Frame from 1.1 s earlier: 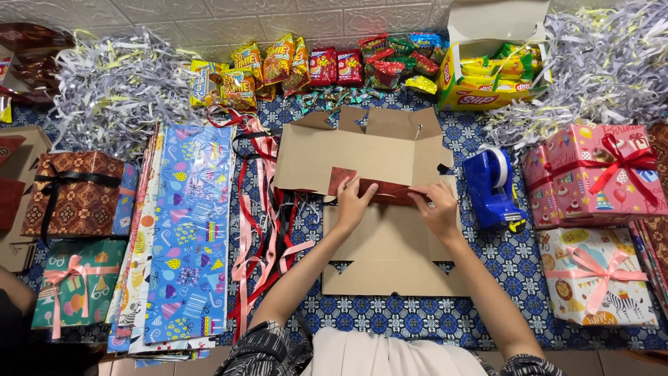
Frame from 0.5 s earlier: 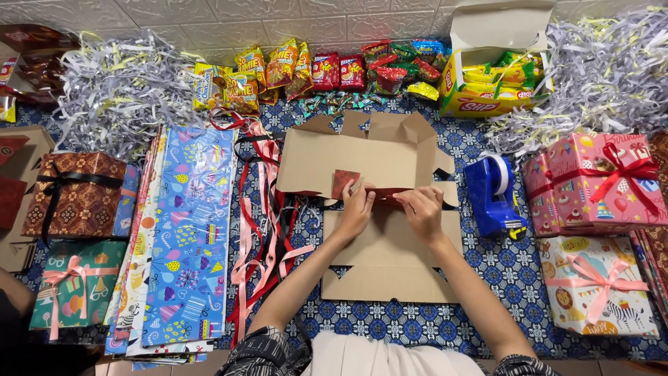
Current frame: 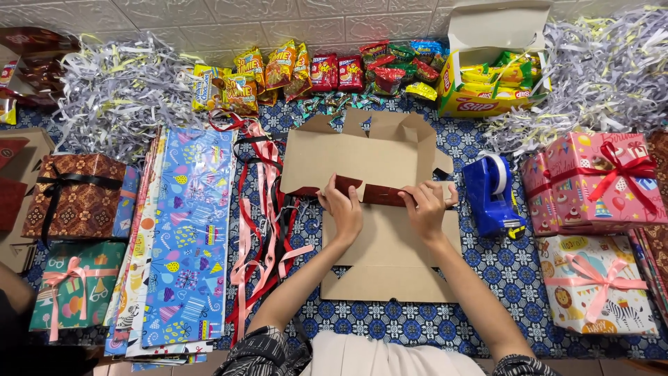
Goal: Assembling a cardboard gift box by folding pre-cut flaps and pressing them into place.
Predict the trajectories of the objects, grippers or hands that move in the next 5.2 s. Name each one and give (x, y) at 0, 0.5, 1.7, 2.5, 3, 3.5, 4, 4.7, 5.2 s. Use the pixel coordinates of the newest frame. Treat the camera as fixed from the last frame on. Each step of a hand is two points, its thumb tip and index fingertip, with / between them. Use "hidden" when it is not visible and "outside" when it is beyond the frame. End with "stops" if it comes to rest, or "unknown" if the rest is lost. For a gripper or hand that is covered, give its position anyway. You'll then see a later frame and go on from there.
brown cardboard gift box with red exterior: (374, 159) (375, 158) (393, 150) (412, 203) (417, 187) (413, 183) (409, 182) (420, 169) (422, 160)
left hand: (350, 188)/(336, 175) (378, 199)/(369, 193) (365, 191)/(365, 192) (352, 177)/(381, 172) (413, 256)/(411, 236) (367, 238)/(369, 236) (367, 243)/(355, 232) (373, 205)/(371, 205) (391, 199)/(391, 198)
right hand: (399, 191)/(403, 192) (398, 197)/(402, 199) (443, 195)/(439, 175) (408, 258)/(400, 239) (426, 232)/(417, 226) (428, 224)/(421, 222) (429, 230)/(423, 230) (431, 219)/(428, 218) (420, 200)/(427, 193)

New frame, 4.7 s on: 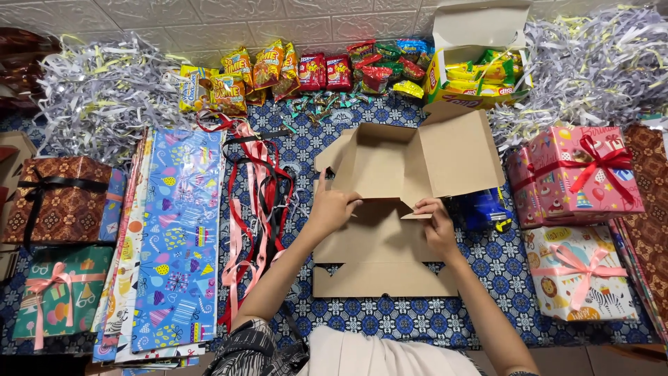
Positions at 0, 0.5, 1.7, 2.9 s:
brown cardboard gift box with red exterior: (407, 165) (409, 157) (404, 153) (397, 151)
left hand: (362, 202)/(360, 202) (379, 196)/(380, 195) (357, 224)/(365, 206) (395, 218)/(391, 207)
right hand: (419, 214)/(416, 213) (407, 196)/(414, 189) (398, 196)/(397, 190) (407, 201)/(406, 198)

